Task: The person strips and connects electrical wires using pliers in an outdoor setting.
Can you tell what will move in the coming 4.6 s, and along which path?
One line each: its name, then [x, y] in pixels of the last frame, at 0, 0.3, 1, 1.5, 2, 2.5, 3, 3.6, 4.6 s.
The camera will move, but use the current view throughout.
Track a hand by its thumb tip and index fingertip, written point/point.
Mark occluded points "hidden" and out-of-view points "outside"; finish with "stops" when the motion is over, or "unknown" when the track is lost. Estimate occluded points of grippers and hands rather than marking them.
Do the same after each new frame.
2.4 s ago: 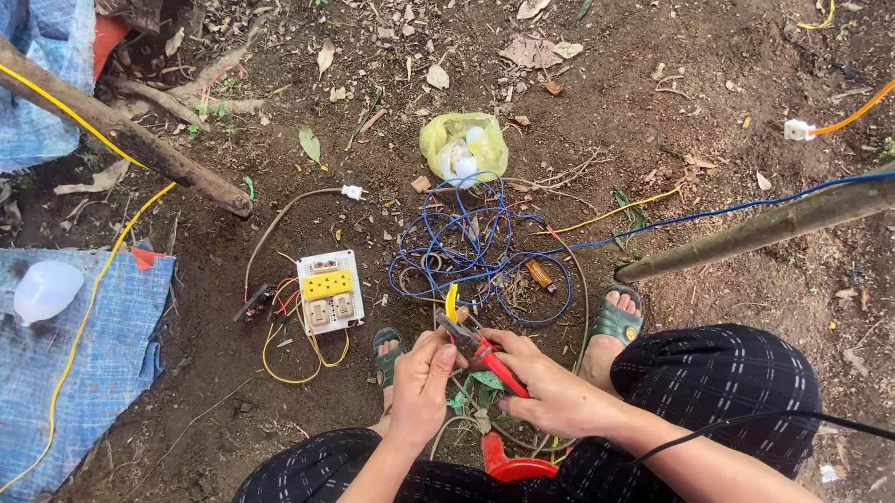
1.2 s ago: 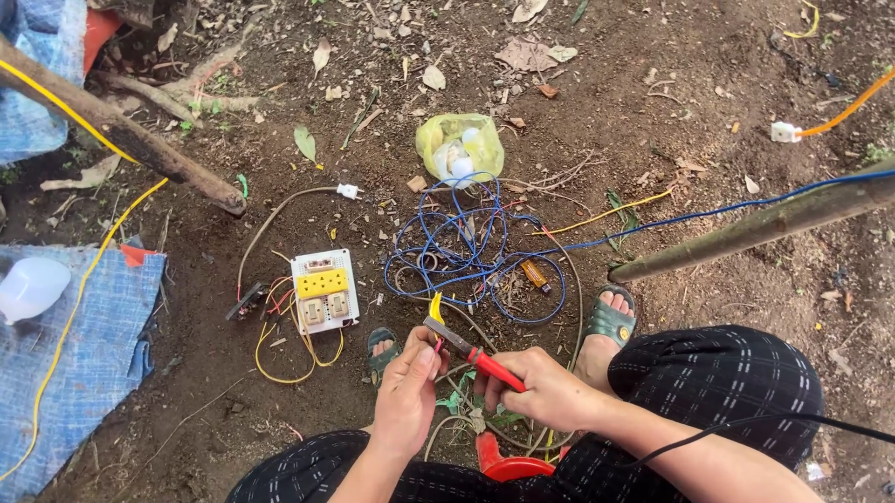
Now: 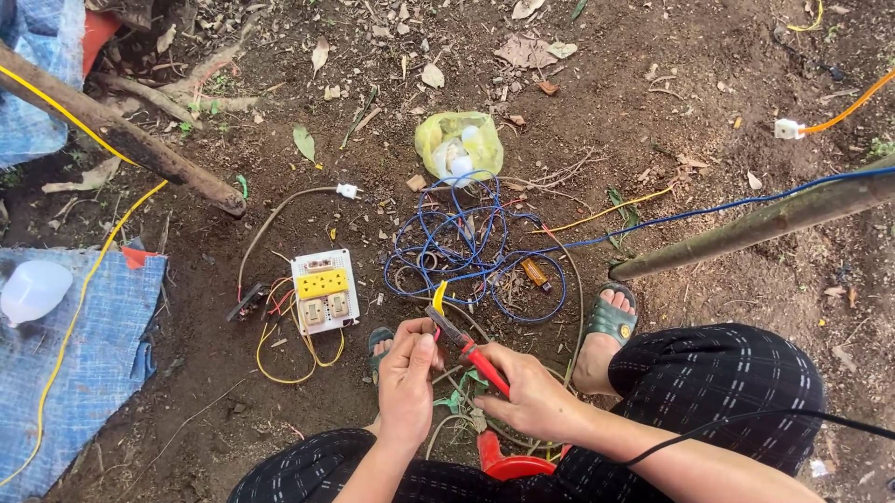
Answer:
red-handled pliers: [468, 347] [469, 347] [488, 364] [493, 372] [491, 379] [489, 352] [504, 356] [495, 365] [506, 336]
yellow-sheathed cable with red and black wires: [436, 334] [434, 336] [443, 357] [445, 374] [440, 383] [449, 372] [418, 364] [448, 374] [471, 367]
left hand: [429, 342]/[444, 346] [427, 345]/[441, 353] [439, 363]/[434, 382] [448, 384]/[434, 395] [439, 392]/[427, 397] [461, 388]/[445, 386] [435, 361]/[421, 343] [454, 368]/[449, 364] [463, 361]/[470, 364]
right hand: [481, 404]/[473, 369] [481, 388]/[474, 354] [514, 413]/[489, 390] [538, 412]/[498, 382] [543, 406]/[528, 402] [528, 382]/[504, 375] [555, 375]/[511, 360] [540, 422]/[490, 373] [501, 391]/[484, 341]

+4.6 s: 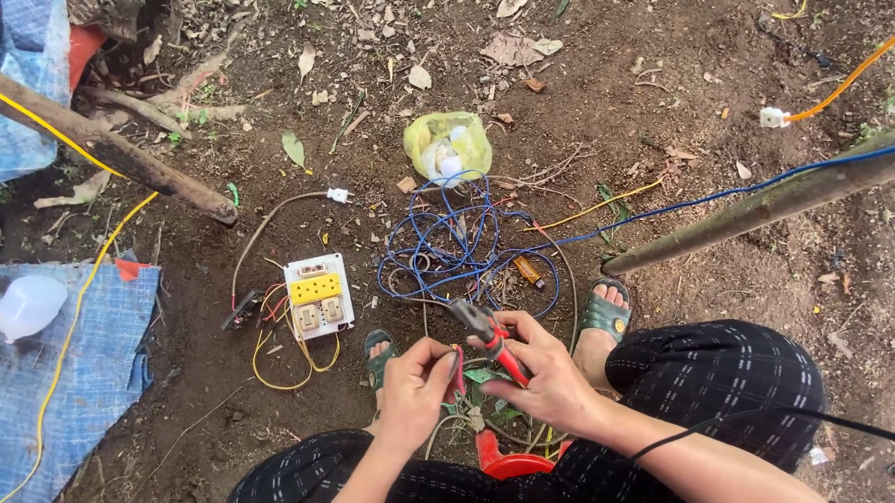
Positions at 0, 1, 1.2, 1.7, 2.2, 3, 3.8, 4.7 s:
red-handled pliers: [492, 337] [522, 288] [489, 326] [485, 335] [478, 341] [491, 338] [474, 327] [506, 293]
yellow-sheathed cable with red and black wires: [459, 369] [448, 304] [457, 299] [462, 306] [461, 314] [453, 303] [444, 295] [475, 335]
left hand: [451, 363]/[459, 366] [441, 337]/[448, 330] [450, 334]/[451, 332] [455, 349]/[455, 348] [462, 352]/[449, 358] [442, 344]/[448, 315] [438, 330]/[444, 317] [467, 353]/[453, 294]
right hand: [489, 392]/[470, 342] [530, 319]/[519, 296] [518, 357]/[506, 329] [507, 355]/[506, 335] [515, 357]/[514, 344] [520, 359]/[515, 335] [508, 352]/[503, 335] [485, 359]/[481, 331]

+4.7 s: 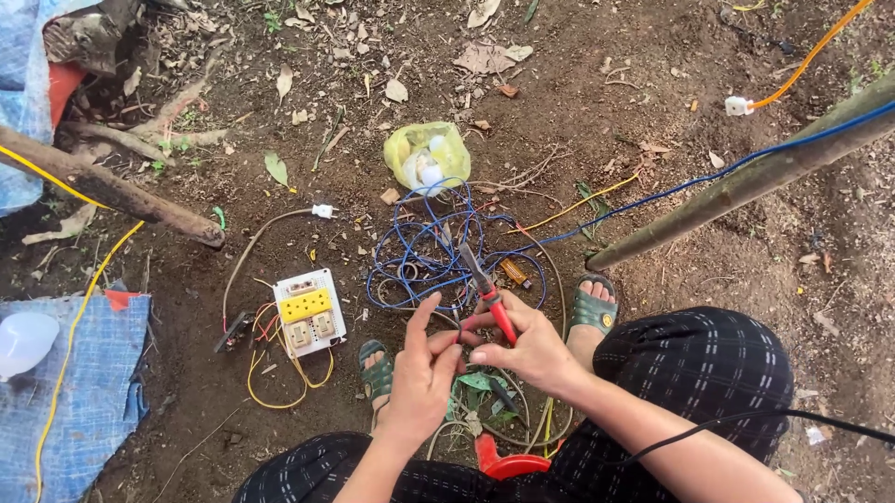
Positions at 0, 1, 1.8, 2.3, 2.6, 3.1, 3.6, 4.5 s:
red-handled pliers: [488, 292] [490, 283] [495, 301] [510, 284] [498, 289] [498, 294] [505, 299] [493, 319]
yellow-sheathed cable with red and black wires: [460, 335] [467, 333] [462, 343] [460, 334] [465, 342] [464, 346] [464, 343] [368, 326]
left hand: [453, 354]/[436, 297] [465, 361]/[468, 344] [452, 362]/[455, 356] [452, 355]/[453, 349] [461, 358]/[463, 346] [468, 358]/[469, 351] [467, 354]/[468, 344] [370, 343]/[361, 324]
right hand: [471, 359]/[466, 331] [477, 339]/[472, 329] [473, 351]/[472, 341] [485, 339]/[477, 325] [478, 346]/[474, 337] [479, 349]/[473, 342] [479, 346]/[474, 340] [482, 310]/[505, 306]

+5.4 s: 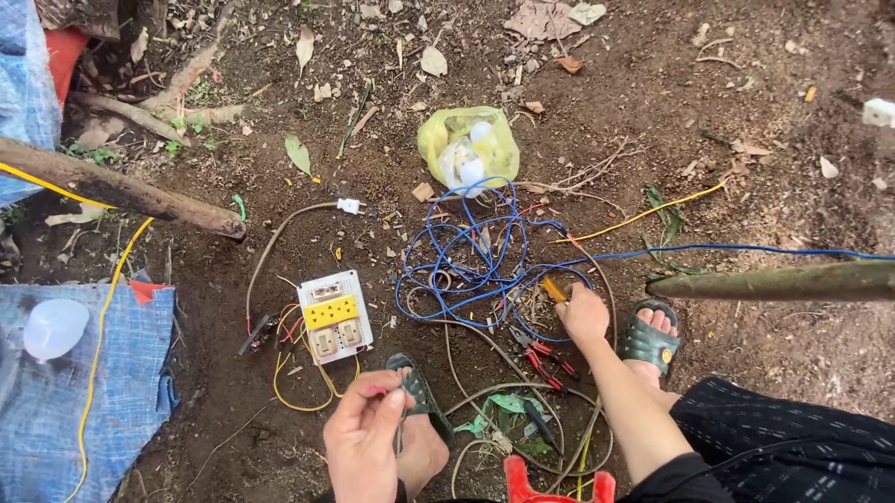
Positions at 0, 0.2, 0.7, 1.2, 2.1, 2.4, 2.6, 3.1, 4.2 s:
yellow-sheathed cable with red and black wires: [397, 387] [387, 380] [416, 388] [421, 399] [447, 410] stops
orange lighter: [554, 289] [548, 299] [535, 361] [499, 419] [495, 434] [496, 424] [495, 426] [483, 426] [480, 426]
left hand: [402, 402]/[400, 387] [402, 392]/[400, 374] [429, 409]/[433, 393] [433, 422]/[439, 408] [446, 437]/[455, 440] stops
right hand: [562, 306]/[573, 294] [554, 301]/[557, 288] [576, 332]/[572, 293] [529, 385]/[505, 358] [501, 413]/[467, 409] [505, 400]/[478, 403] [508, 407]/[474, 398] [498, 411]/[468, 403] [494, 411]/[465, 405]

